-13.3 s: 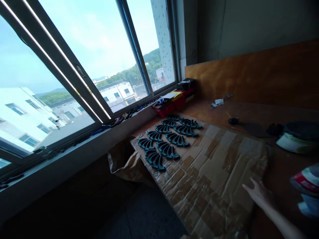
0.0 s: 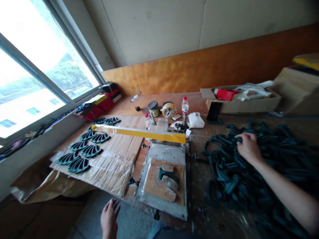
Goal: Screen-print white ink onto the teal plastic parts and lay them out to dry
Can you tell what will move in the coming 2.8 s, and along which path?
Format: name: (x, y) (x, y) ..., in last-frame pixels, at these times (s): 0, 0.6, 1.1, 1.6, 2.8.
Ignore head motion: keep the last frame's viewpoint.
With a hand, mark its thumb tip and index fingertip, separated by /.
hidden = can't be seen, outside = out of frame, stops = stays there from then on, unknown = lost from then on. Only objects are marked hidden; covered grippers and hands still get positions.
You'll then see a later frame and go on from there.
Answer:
green mesh printing screen with metal frame: (140, 133) (174, 130) (166, 176) (168, 176) (165, 178)
small ink squeegee: (162, 125) (162, 125) (162, 125) (164, 153) (164, 151)
left hand: (112, 200)/(113, 201) (109, 127)/(119, 133) (129, 173)/(135, 166) (134, 174)/(136, 167) (128, 172)/(133, 165)
right hand: (239, 143)/(234, 138) (208, 177)/(200, 167) (173, 158)/(173, 147) (164, 160)/(164, 157) (159, 156)/(156, 143)

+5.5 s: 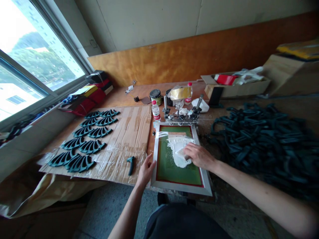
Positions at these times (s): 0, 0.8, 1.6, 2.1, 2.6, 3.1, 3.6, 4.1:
green mesh printing screen with metal frame: (179, 157) (190, 122) (191, 108) (191, 108) (184, 150) (180, 159) (179, 159) (192, 125)
small ink squeegee: (183, 153) (183, 109) (183, 109) (183, 109) (183, 109) (182, 157) (185, 154) (182, 112)
teal plastic handle part: hidden (187, 156) (118, 166) (120, 166) (124, 167) stops
teal plastic handle part: hidden hidden (214, 141) (186, 155) hidden hidden hidden (121, 170)
left hand: (155, 161)/(152, 155) (138, 117)/(148, 120) (126, 164)/(125, 167) (133, 151)/(130, 153) (139, 139)/(151, 141) (154, 159)/(153, 154) (155, 158)/(153, 153) (139, 119)/(150, 122)
right hand: (191, 157)/(188, 162) (195, 142)/(200, 143) (218, 144)/(216, 139) (195, 156)/(185, 154) (207, 138)/(201, 135) (192, 156)/(188, 160) (187, 157)/(183, 157) unknown

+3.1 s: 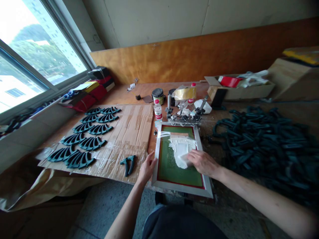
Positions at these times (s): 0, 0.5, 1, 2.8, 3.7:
green mesh printing screen with metal frame: (180, 159) (180, 159) (195, 126) (183, 157) hidden
small ink squeegee: (186, 158) (190, 155) (187, 112) (187, 112) (190, 164)
left hand: (156, 159)/(154, 153) (156, 158)/(154, 153) (143, 118)/(153, 121) (150, 146)/(154, 145) unknown

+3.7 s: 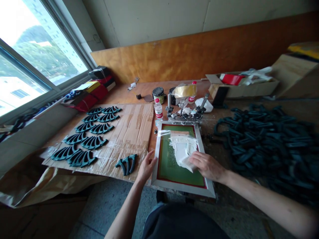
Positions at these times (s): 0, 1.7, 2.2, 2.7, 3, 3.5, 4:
green mesh printing screen with metal frame: hidden (200, 107) (200, 107) (186, 152) (181, 157) stops
small ink squeegee: (189, 163) hidden hidden (185, 125) (183, 137) (185, 156) (184, 128)
teal plastic handle part: hidden (220, 133) (187, 155) hidden hidden hidden hidden
right hand: (192, 160)/(186, 162) (220, 136)/(222, 135) (196, 158)/(186, 155) unknown

